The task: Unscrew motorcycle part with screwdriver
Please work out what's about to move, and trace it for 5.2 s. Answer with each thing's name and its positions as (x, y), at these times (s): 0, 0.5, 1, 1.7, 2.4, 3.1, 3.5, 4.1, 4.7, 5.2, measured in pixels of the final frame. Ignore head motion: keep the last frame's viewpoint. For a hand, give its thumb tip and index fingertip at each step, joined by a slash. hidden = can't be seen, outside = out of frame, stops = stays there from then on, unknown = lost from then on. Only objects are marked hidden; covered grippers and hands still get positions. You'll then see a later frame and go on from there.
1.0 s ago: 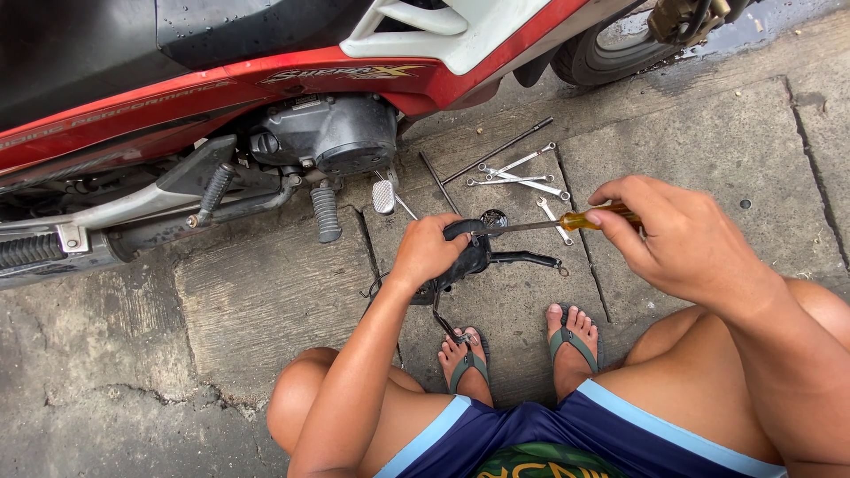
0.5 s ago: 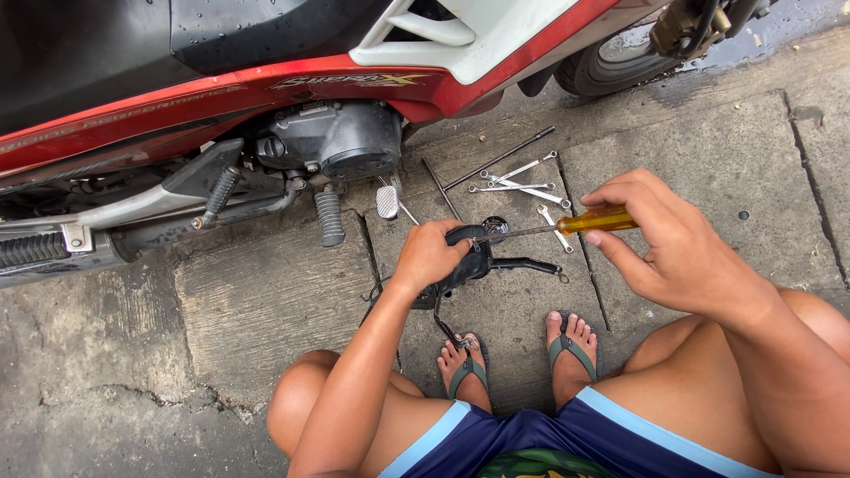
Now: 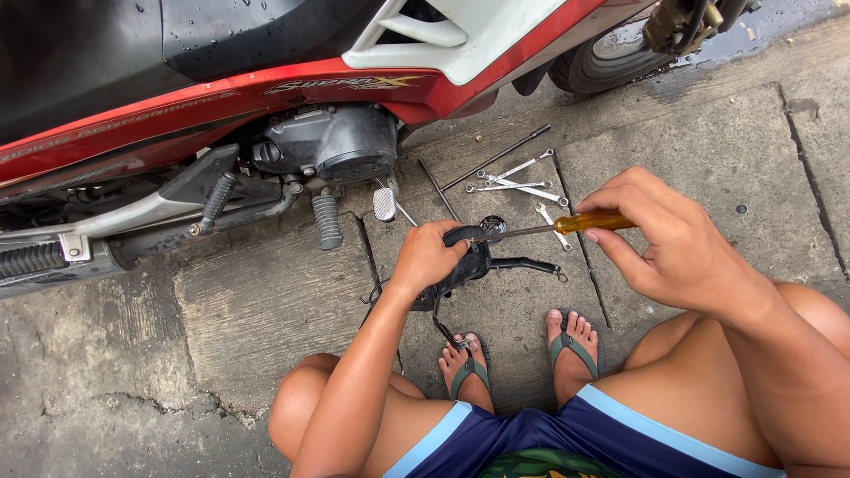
screwdriver with amber handle: (574, 223) (572, 224) (573, 222) (573, 222) (575, 222) (575, 223) (575, 221) (576, 221) (563, 228) (501, 233)
left hand: (464, 243)/(469, 233) (465, 243)/(469, 231) (463, 243)/(469, 234) (465, 245)/(469, 234) (464, 245)/(468, 234) (465, 246)/(470, 235) (472, 250)/(474, 224) (471, 247)/(478, 240) (471, 250)/(478, 245) (474, 250)/(482, 245)
right hand: (591, 229)/(584, 207) (587, 222)/(588, 204) (584, 228)/(599, 201) (581, 227)/(599, 195) (594, 218)/(600, 198) (594, 219)/(597, 198) (588, 226)/(597, 195) (600, 222)/(599, 195) (553, 239)/(539, 228) (485, 250)/(491, 255)

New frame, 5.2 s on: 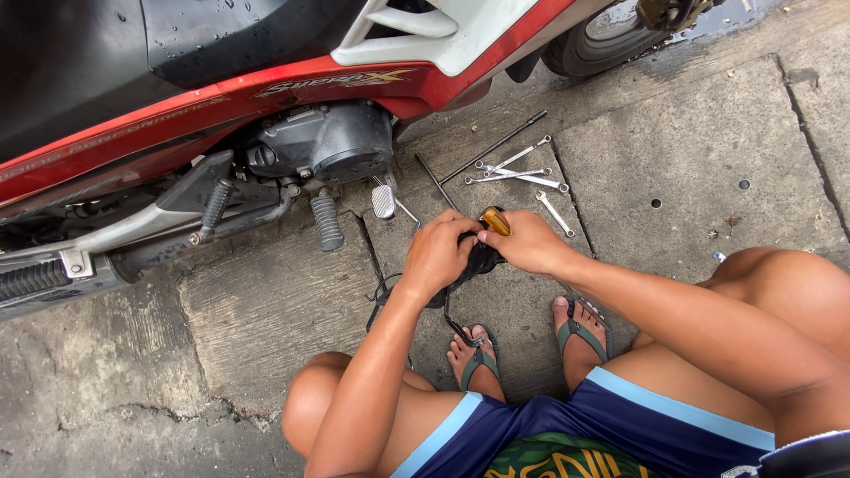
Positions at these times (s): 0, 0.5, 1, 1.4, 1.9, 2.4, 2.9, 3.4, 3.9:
screwdriver with amber handle: (499, 223) (553, 162) (526, 209) (524, 199) (515, 172) (483, 220) (548, 157) (540, 195) (535, 194)
black motorcycle air box with hoses: (469, 260) (469, 254) (463, 240) (466, 242) (467, 243) (463, 250) (463, 243) stops
left hand: (473, 242)/(481, 236) (468, 238)/(476, 232) (460, 219)/(467, 214) (461, 222)/(467, 217) (467, 219)/(469, 216) (461, 223)/(466, 214) (464, 226)/(465, 217) stops
right hand: (484, 241)/(491, 246) (532, 183)/(541, 189) (521, 223)/(530, 223) (511, 216)/(522, 221) (498, 187)/(494, 183) (488, 231)/(486, 218) (539, 175)/(545, 169) (538, 213)/(541, 211) (529, 207)/(530, 210)

